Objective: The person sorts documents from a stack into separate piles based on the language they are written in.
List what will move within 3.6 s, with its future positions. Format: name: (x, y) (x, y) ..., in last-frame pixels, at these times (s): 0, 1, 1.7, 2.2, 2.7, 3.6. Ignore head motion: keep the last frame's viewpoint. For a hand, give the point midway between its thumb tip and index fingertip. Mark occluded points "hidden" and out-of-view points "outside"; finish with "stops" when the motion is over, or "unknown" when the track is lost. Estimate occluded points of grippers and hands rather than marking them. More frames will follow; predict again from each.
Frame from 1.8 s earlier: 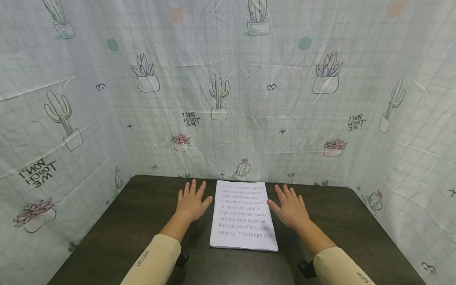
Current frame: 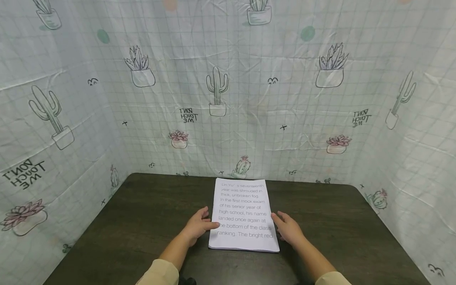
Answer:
white sheet with English text: (243, 212) (242, 214) (240, 209) (243, 208) (245, 202) (269, 198)
left hand: (221, 215) (222, 221) (220, 220) (222, 215) (224, 212) (245, 211)
right hand: (283, 212) (279, 227) (278, 225) (277, 222) (283, 218) (309, 215)

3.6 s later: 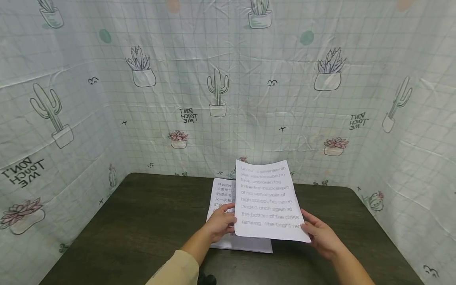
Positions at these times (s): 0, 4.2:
white sheet with English text: (268, 199) (310, 216)
left hand: (244, 211) (293, 227)

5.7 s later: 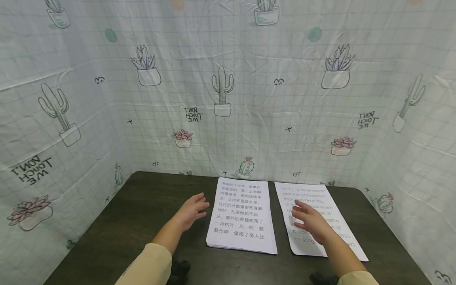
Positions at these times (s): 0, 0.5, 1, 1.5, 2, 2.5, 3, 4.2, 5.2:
white sheet with Chinese text: (242, 213) (242, 213) (242, 213) (243, 214) (242, 214) (242, 208) (243, 202) (199, 193) (174, 195)
left hand: (215, 199) (212, 208) (216, 214) (222, 221) (221, 222) (221, 217) (222, 214) (176, 207) (151, 208)
right hand: (300, 206) (287, 212) (283, 218) (281, 223) (280, 224) (281, 223) (280, 217) (238, 211) (210, 212)

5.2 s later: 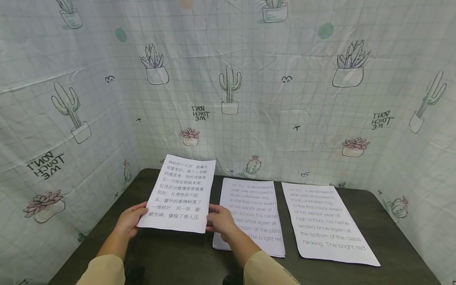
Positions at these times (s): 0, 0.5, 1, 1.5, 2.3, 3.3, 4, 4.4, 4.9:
white sheet with Chinese text: (180, 192) (181, 197) (178, 203) stops
left hand: (158, 205) (157, 208) (155, 212) (152, 208) (172, 193) (216, 193) (223, 201) (221, 210) (224, 217)
right hand: (216, 210) (214, 217) (209, 220) (208, 221) (217, 211) (264, 201) (295, 210) (292, 219) (287, 227)

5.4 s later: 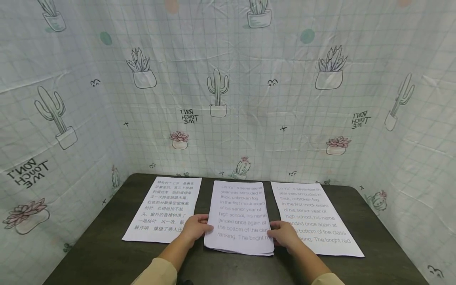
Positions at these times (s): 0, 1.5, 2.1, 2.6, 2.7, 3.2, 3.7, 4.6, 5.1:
white sheet with English text: (239, 215) (257, 196) (276, 193) (292, 195) (294, 195) (304, 199) (310, 205) (311, 217) (310, 217)
left hand: (219, 222) (234, 209) (253, 207) (269, 209) (271, 210) (284, 212) (290, 220) (293, 230) (292, 230)
right hand: (276, 228) (297, 213) (318, 212) (336, 216) (339, 217) (348, 220) (356, 224) (357, 233) (359, 234)

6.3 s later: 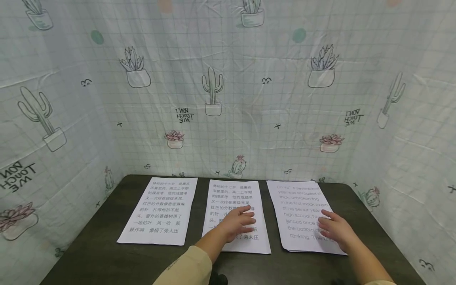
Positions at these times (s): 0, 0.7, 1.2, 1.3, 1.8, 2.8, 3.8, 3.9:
left hand: (260, 213) (228, 206) (208, 204) (206, 204) (207, 211) (216, 222) (212, 218) (214, 218)
right hand: (327, 213) (305, 210) (288, 209) (285, 209) (276, 213) (273, 219) stops

